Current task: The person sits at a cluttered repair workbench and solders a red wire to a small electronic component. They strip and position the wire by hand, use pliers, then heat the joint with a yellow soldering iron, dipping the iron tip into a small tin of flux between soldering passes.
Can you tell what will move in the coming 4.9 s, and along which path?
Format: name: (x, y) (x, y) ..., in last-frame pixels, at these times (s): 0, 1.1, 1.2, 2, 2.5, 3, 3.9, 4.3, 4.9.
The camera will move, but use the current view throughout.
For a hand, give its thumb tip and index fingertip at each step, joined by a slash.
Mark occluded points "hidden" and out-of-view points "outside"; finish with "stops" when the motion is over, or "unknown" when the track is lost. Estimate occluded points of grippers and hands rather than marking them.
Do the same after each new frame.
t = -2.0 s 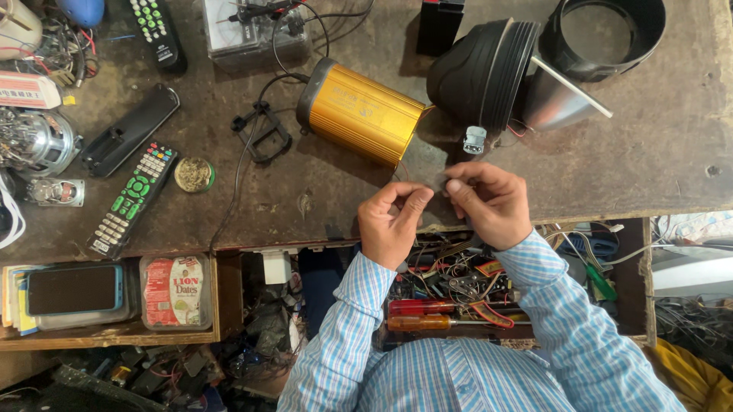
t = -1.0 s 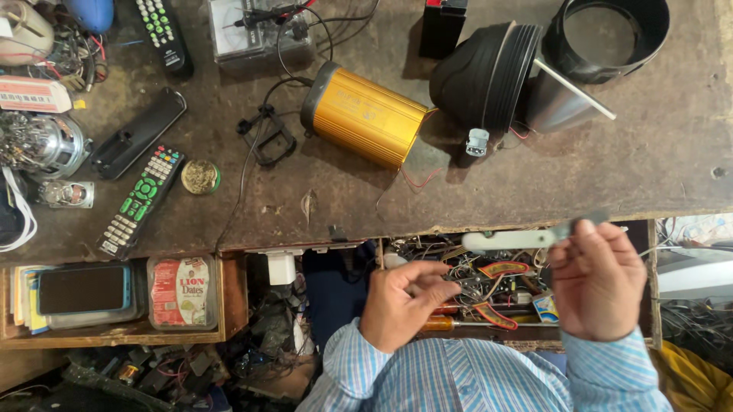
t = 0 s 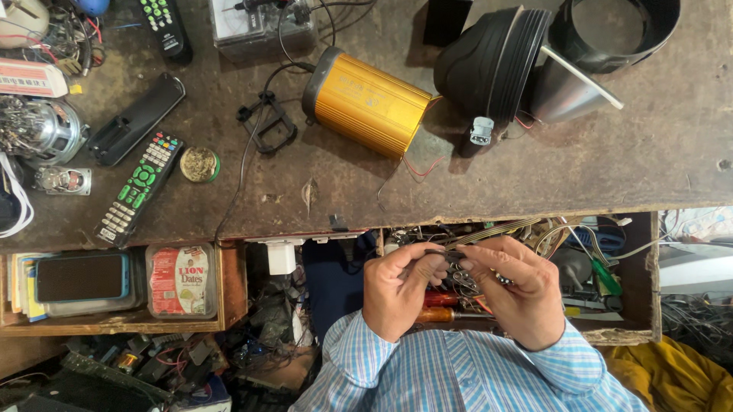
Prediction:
thin red wire: (417, 173) (417, 173) (445, 167) (448, 180) (449, 192) (444, 194) (444, 194) (435, 193) (427, 178)
white-handled folding blade: (456, 259) (515, 284) (522, 288) hidden hidden hidden hidden hidden hidden
left hand: (438, 256)/(441, 249) (441, 168)/(426, 149) (437, 170)/(433, 163) (432, 186)/(435, 179) (439, 195)/(446, 185) (447, 196)/(445, 190) (445, 196)/(445, 188) (454, 185)/(454, 177) (470, 160)/(471, 156)
right hand: (470, 267)/(463, 246) (481, 288)/(482, 278) (486, 269)/(496, 268) (459, 193)/(482, 198) (469, 197)/(494, 186) (466, 208)/(495, 217) (462, 198)/(499, 196) (473, 192)/(500, 190) (485, 162)/(476, 157)

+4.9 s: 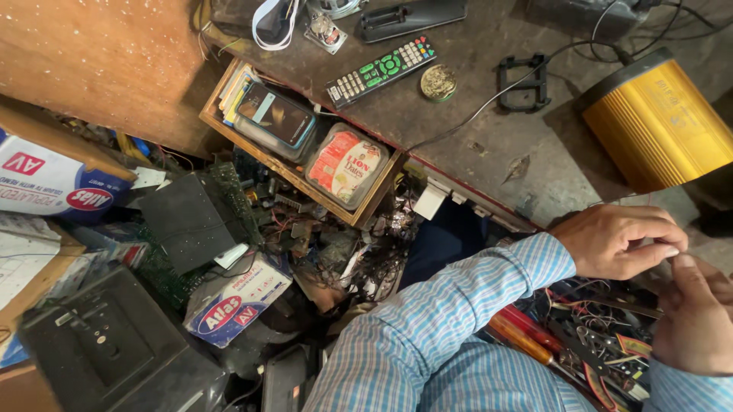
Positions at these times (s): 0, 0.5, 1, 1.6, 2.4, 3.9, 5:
small round flux tin: (438, 82) (438, 82) (438, 82) (428, 74) (618, 345) (700, 281) (700, 281)
thin red wire: (682, 246) (699, 228) (699, 228) (699, 228) (699, 228) (689, 233) (643, 244)
left hand: (668, 252)/(671, 249) (659, 281)/(669, 232) (467, 314)/(445, 323) (443, 82)/(395, 43) (622, 283)/(615, 221) (609, 249)/(615, 240) (575, 193)/(566, 190)
right hand: (679, 265)/(672, 253) outside outside outside (665, 363)/(631, 315) (631, 276)/(675, 292) (601, 267)/(626, 287)

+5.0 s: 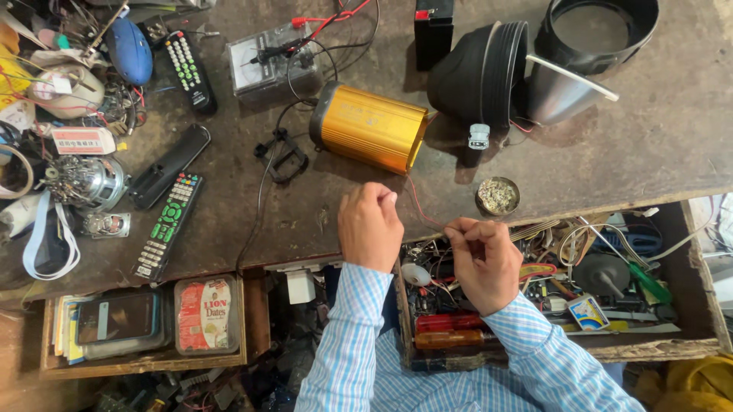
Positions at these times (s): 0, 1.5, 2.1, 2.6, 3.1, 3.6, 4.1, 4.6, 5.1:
small round flux tin: (497, 196) (492, 196) (475, 212) (469, 215) (483, 212) (490, 209) (479, 199) (469, 202) (473, 201)
thin red wire: (421, 213) (447, 180) (447, 180) (447, 180) (447, 180) (447, 180) (432, 169) stops
left hand: (392, 193)/(386, 195) (438, 216)/(436, 205) (437, 218)/(431, 212) (439, 218)/(431, 212) (432, 218)/(426, 209) (432, 193)/(426, 175) (442, 196)/(437, 187) (443, 198)/(438, 195) (441, 197)/(437, 194)
right hand: (451, 230)/(473, 232) (476, 217)/(536, 173) (460, 239)/(527, 189) (460, 241)/(515, 195) (467, 236)/(525, 192) (472, 232)/(526, 194) (464, 224)/(522, 178) (455, 229)/(508, 183) (457, 225)/(515, 178)

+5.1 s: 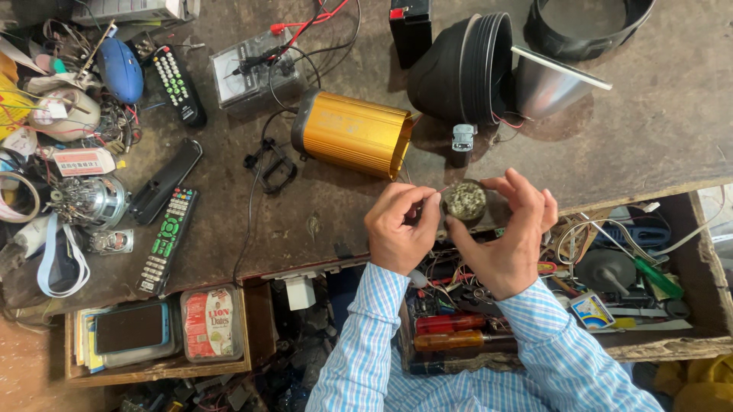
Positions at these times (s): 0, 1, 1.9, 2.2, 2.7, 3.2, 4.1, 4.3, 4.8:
yellow soldering iron: hidden hidden hidden hidden hidden hidden (563, 263) (719, 335) outside
thin red wire: (407, 177) (409, 177) hidden hidden hidden hidden (394, 168) (396, 171) (401, 179)
wooden drawer full of tools: (555, 288) (552, 271) (564, 236) (564, 236) (564, 236) (564, 236) hidden hidden hidden
left hand: (436, 195)/(432, 192) (432, 194)/(429, 191) (415, 174)/(412, 174) (408, 167)/(403, 166) (407, 165)/(404, 167) (415, 175)/(412, 177) (452, 192)/(449, 190) stops
right hand: (455, 223)/(511, 172) (567, 319)/(580, 318) unknown

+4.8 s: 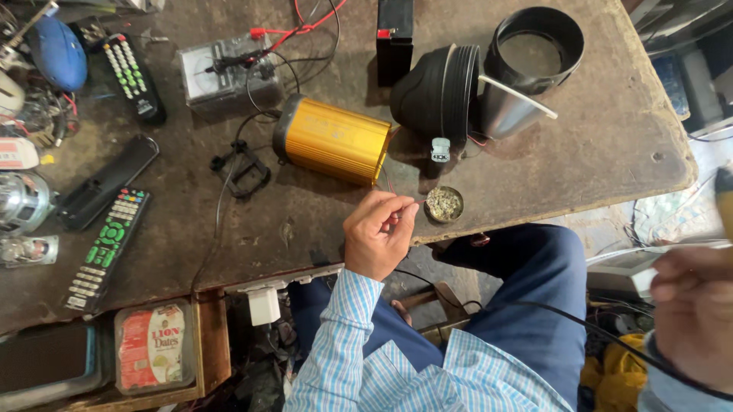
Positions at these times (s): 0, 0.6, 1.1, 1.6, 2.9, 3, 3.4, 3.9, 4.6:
yellow soldering iron: (724, 204) (530, 254) (543, 255) (532, 256) (508, 291) (506, 290) (500, 288) (497, 287) (503, 290)
thin red wire: (387, 183) (389, 181) (394, 207) (404, 208) (400, 208) stops
right hand: (725, 294)/(706, 273) (536, 254)/(533, 237) (564, 259)/(557, 243) (542, 258)/(537, 243) (514, 302)/(524, 279) (511, 304)/(519, 279) (502, 300)/(509, 278) (500, 303)/(506, 278) (505, 304)/(519, 280)

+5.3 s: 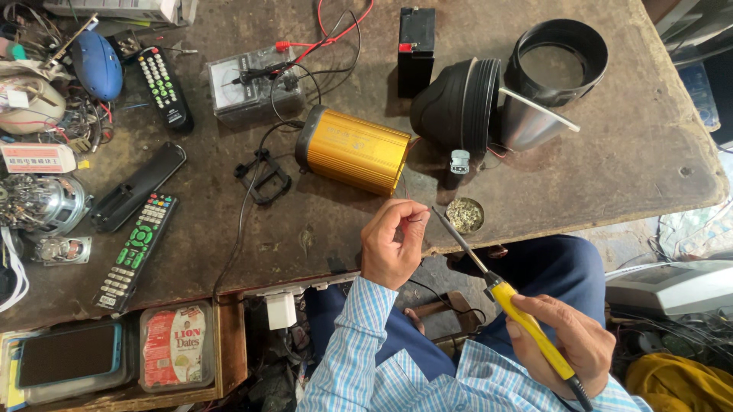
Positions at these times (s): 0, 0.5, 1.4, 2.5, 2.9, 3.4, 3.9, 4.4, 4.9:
yellow soldering iron: (508, 300) (508, 301) (508, 302) (509, 303) (507, 302) (505, 303) (513, 302) (576, 245) (523, 215)
right hand: (512, 318)/(525, 294) (512, 319)/(525, 294) (509, 320)/(522, 296) (510, 321)/(523, 298) (509, 321)/(523, 299) (507, 322)/(520, 298) (517, 320)/(529, 298) (555, 277)/(551, 261) (458, 241)/(493, 231)

